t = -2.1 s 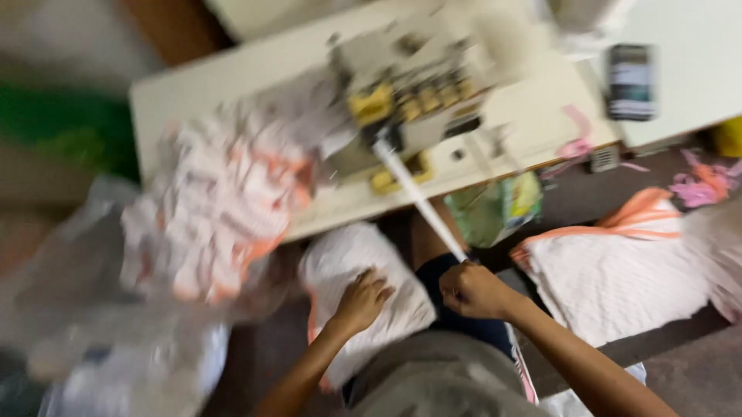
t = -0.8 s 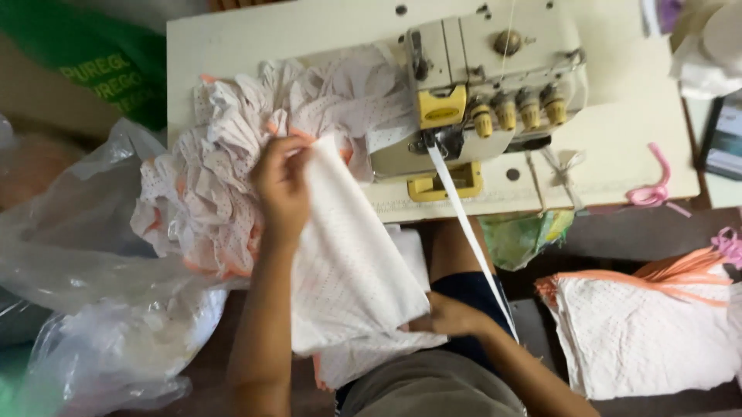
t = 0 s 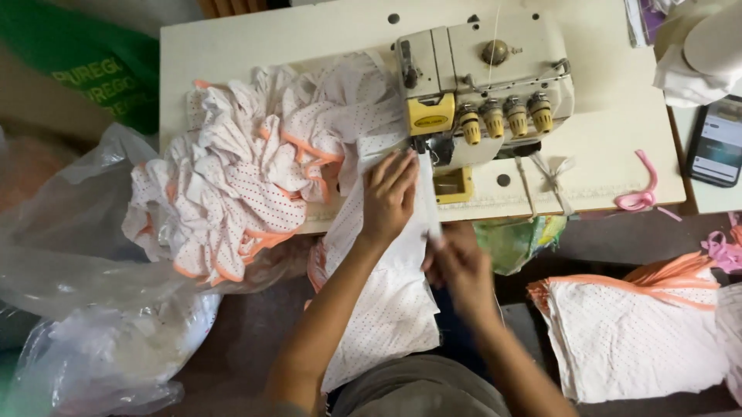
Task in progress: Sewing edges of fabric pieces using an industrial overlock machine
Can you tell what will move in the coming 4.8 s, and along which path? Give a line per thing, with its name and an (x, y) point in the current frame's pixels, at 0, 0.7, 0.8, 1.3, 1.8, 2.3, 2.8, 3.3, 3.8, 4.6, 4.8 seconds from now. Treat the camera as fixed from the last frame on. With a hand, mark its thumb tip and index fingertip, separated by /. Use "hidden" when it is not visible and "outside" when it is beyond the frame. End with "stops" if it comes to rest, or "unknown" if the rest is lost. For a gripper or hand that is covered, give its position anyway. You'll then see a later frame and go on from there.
white elastic strip: (431, 208) (425, 207) (427, 214) (440, 218) (434, 182) (436, 221) (438, 221) (433, 184) (439, 219) (457, 220) (457, 223)
dotted white fabric piece with orange trim: (388, 243) (386, 210) (386, 216) (379, 204) (366, 161) (354, 181) (370, 205) (366, 158) (361, 123) (304, 148) (304, 148)
dotted white fabric piece with orange trim: hidden hidden hidden (413, 277) (413, 277) (413, 277) (413, 277) (413, 277) (413, 277) (367, 301) (379, 299)
left hand: (413, 177)/(420, 160) (347, 252)/(342, 240) (338, 260)/(333, 257) (281, 235)/(273, 239) (261, 137)/(255, 144) (333, 259)/(322, 243) (302, 262)/(301, 275) (281, 185)/(279, 201) (329, 132)/(310, 125) (390, 259)/(389, 263) (400, 237)/(399, 238)
right hand: (442, 237)/(427, 242) (428, 275)/(426, 278) (429, 288)/(431, 297) (444, 296)/(435, 285) (427, 212)/(427, 197) (442, 275)/(446, 272) (446, 284)/(437, 285) (433, 209)/(433, 203) (452, 300)/(455, 299) (637, 340)/(617, 328) (564, 346)/(582, 329)

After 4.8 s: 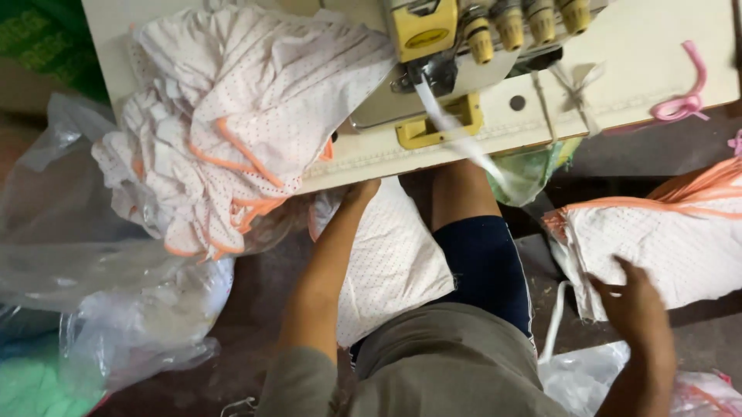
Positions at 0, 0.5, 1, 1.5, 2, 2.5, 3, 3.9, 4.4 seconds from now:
white elastic strip: (481, 160) (481, 160) (452, 151) (436, 162) (435, 169) (441, 175) (438, 139) (430, 139) (438, 158)
dotted white fabric piece with orange trim: (388, 255) (374, 238) (385, 188) (382, 189) (383, 159) (370, 172) (355, 131) (335, 130) (340, 152)
left hand: (404, 179)/(403, 180) (344, 190)/(347, 188) (385, 94)/(387, 95) (409, 116)/(414, 93) (342, 206)/(330, 219) (298, 233)/(299, 250) (243, 161)/(244, 180) (336, 204)/(329, 203) (277, 204)/(277, 217)
right hand: (588, 275)/(608, 255) (413, 279)/(413, 256) (446, 183)/(445, 153) (442, 196)/(437, 214) (448, 247)/(446, 230) (456, 269)/(449, 266) (440, 189)/(435, 171) (436, 184)/(432, 200) (451, 216)/(442, 208)

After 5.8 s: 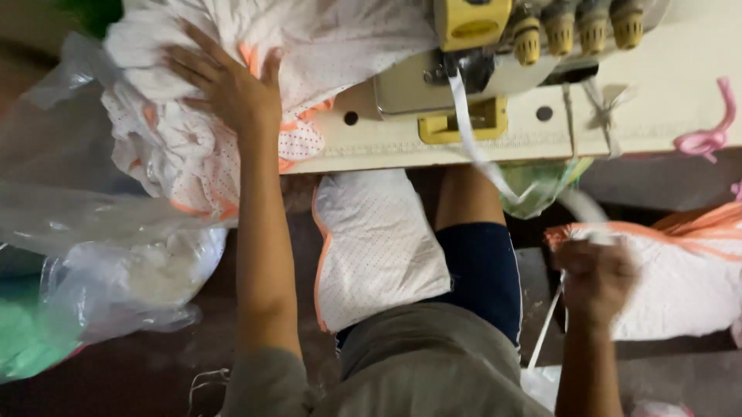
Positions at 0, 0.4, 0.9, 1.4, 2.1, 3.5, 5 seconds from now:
white elastic strip: (493, 174) (505, 191) (474, 167) (470, 144) (446, 159) (446, 128) (448, 123)
heap of dotted white fabric with orange trim: (180, 122) (177, 102) stops
dotted white fabric piece with orange trim: (319, 58) (331, 37) (331, 37) (331, 37) (331, 37) (331, 37) hidden
dotted white fabric piece with orange trim: (377, 249) (391, 249) (384, 220) (402, 191) (393, 179) (356, 129) (345, 107)
left hand: (285, 49)/(194, 32) (399, 203)/(407, 208) (351, 173)/(359, 171) (414, 79)/(412, 81) (433, 103)/(439, 86) (233, 113)/(233, 124) (253, 127)/(257, 147)
right hand: (590, 249)/(569, 263) (538, 261)/(546, 248) (409, 261)/(412, 231) (447, 210)/(462, 204) (451, 224)/(441, 220) (453, 164)/(452, 149) (455, 152)/(448, 145)

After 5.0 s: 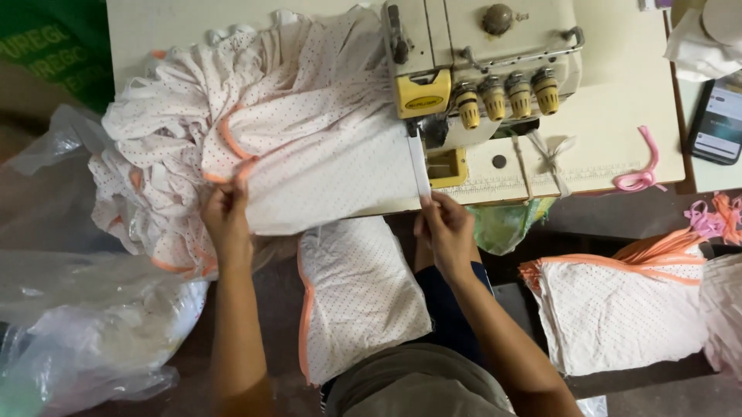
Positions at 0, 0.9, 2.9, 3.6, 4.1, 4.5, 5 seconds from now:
white elastic strip: (420, 171) (461, 209) (460, 190) (441, 201) (441, 201) (427, 184) (416, 208)
heap of dotted white fabric with orange trim: (162, 156) (153, 179) (197, 259) stops
dotted white fabric piece with orange trim: (325, 162) (294, 123) (286, 110) stops
dotted white fabric piece with orange trim: (359, 295) (359, 295) (359, 295) (371, 285) (330, 251) (352, 217) (348, 210)
left hand: (241, 183)/(244, 200) (244, 135)/(178, 114) (259, 225)/(265, 229) (386, 223)/(388, 221) (308, 155)/(314, 147) (393, 157)/(397, 148) (397, 163)/(404, 146)
right hand: (426, 197)/(419, 191) (513, 358)/(517, 360) (545, 331)/(538, 338) (544, 320)/(556, 310) (390, 329)/(418, 338) (427, 178)/(429, 167) (422, 264)/(410, 260)

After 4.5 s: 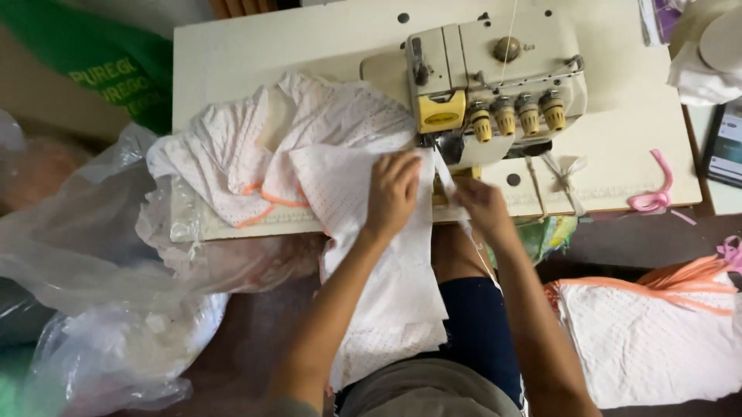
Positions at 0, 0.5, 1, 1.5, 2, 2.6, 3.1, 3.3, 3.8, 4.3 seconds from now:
white elastic strip: (450, 191) (439, 212) (432, 213) (448, 221) (442, 180) (449, 195) (441, 202) (445, 224) (441, 197) (437, 204)
dotted white fabric piece with orange trim: (377, 226) (374, 219) (375, 208) (378, 222) (362, 184) (371, 185) (375, 192) (382, 215) (367, 182) (345, 144)
left hand: (417, 170)/(422, 162) (422, 176)/(428, 160) (349, 244)/(346, 245) (304, 261)/(305, 263) (281, 180)/(276, 180) (344, 242)/(335, 248) (337, 251)/(333, 258) (318, 269)/(319, 279) (292, 206)/(293, 222) (308, 151)/(307, 156)
right hand: (449, 191)/(450, 183) (442, 272)/(431, 269) (434, 278)/(433, 286) (450, 296)/(449, 291) (434, 199)/(434, 188) (455, 232)/(449, 232) (445, 238)/(441, 251) (450, 292)/(442, 295) (444, 232)/(440, 226) (437, 247)/(432, 248)

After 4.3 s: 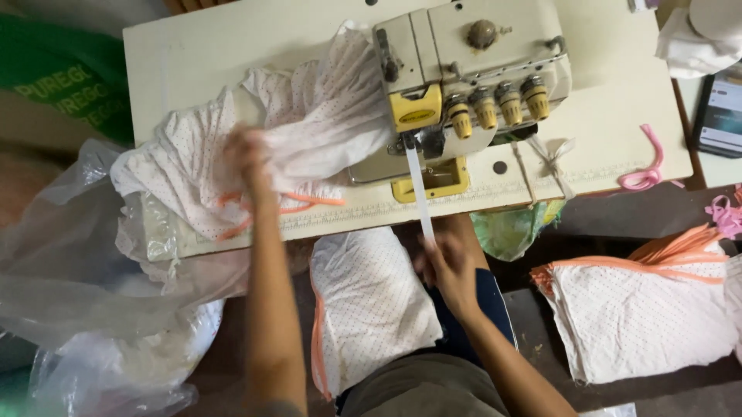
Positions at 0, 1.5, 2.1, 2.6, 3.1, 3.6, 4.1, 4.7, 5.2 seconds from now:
white elastic strip: (420, 197) (443, 205) (443, 205) (424, 202) (424, 220) (428, 228) (421, 203) (425, 231) (420, 221)
dotted white fabric piece with orange trim: (319, 139) (278, 147) (278, 147) (278, 147) (278, 147) (278, 147) (278, 147) hidden hidden
dotted white fabric piece with orange trim: (371, 307) (362, 272) (380, 243) (375, 246) (375, 216) (368, 236) (346, 205) (344, 185) (351, 210)
left hand: (281, 149)/(281, 153) (336, 234)/(334, 234) (390, 142)/(384, 138) (399, 177)/(403, 161) (344, 243)/(307, 262) (289, 282)/(289, 285) (252, 208)/(250, 217) (272, 243)/(272, 250) (304, 272)/(298, 290)
right hand: (423, 241)/(419, 242) (385, 320)/(393, 304) (439, 277)/(446, 274) (433, 226)/(424, 244) (441, 298)/(433, 293) (439, 312)/(436, 319) (423, 246)/(420, 231) (445, 318)/(436, 318) (426, 293)/(426, 304)

